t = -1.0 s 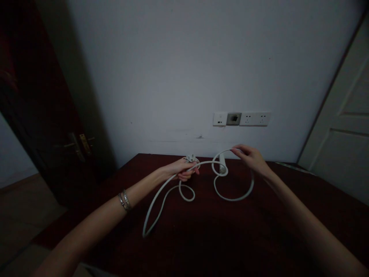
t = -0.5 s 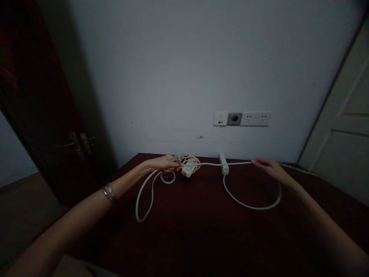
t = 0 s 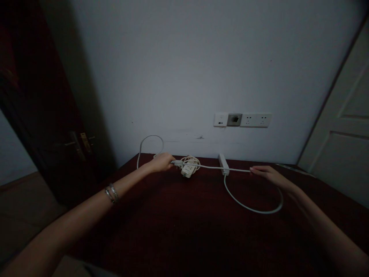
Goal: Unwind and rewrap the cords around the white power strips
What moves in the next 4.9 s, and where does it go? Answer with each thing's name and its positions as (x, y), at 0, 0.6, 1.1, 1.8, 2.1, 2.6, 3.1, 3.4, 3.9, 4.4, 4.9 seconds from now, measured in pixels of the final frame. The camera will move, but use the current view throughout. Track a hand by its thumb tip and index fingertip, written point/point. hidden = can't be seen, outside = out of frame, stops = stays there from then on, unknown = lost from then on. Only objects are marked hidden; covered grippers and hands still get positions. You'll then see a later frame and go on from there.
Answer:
left hand: (171, 165)/(173, 168) (185, 160)/(179, 164) (183, 159)/(180, 163) (182, 163)/(185, 165) (189, 165)/(190, 169) (188, 154)/(190, 157) (139, 162)/(138, 163) (146, 162)/(144, 164) (162, 180)/(160, 179) (221, 198)/(221, 189) (216, 170)/(218, 173)
right hand: (249, 169)/(252, 176) (239, 182)/(233, 170) (225, 176)/(224, 182) (219, 186)/(223, 194) (216, 171)/(213, 164) (233, 153)/(230, 158) (304, 167)/(304, 171) (281, 160)/(280, 164) (265, 170)/(274, 178) (245, 208)/(254, 208) (245, 201)/(239, 196)

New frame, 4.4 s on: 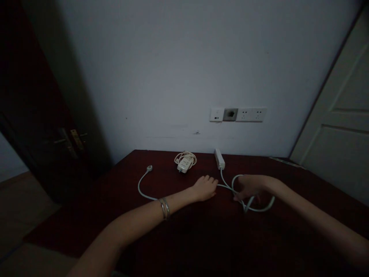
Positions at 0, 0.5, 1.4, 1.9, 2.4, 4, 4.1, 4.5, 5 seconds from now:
white power strip with blue sockets and long cord: (220, 159) (221, 159) (219, 159) (219, 159) (218, 159) (211, 162) (212, 163) (214, 164) (218, 166)
left hand: (216, 192)/(216, 183) (211, 164)/(213, 167) (191, 163)/(193, 166) (175, 185)/(175, 188) (136, 182)/(133, 181) unknown
right hand: (238, 201)/(247, 201) (239, 194)/(233, 189) (241, 194)/(231, 194) (238, 198)/(236, 200) (235, 190)/(232, 192) (213, 173)/(217, 164) (215, 171)/(220, 163) (221, 157)/(218, 151) (186, 144)/(186, 153)

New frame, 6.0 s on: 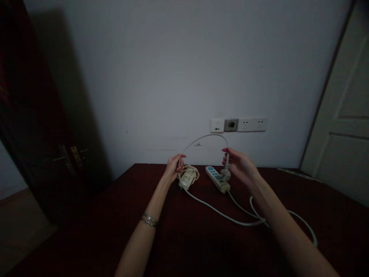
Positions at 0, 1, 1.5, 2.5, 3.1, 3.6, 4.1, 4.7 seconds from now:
left hand: (182, 155)/(185, 157) (199, 158)/(201, 168) (189, 152)/(192, 154) (211, 180)/(209, 175) (195, 158)/(195, 164) (196, 156)/(197, 154) (203, 162)/(204, 163) (198, 160)/(197, 161)
right hand: (227, 148)/(225, 151) (208, 163)/(208, 161) (201, 176)/(196, 162) (208, 182)/(211, 192) (222, 169)/(216, 166) (215, 154)/(216, 163) (223, 153)/(223, 157) (218, 154)/(220, 163)

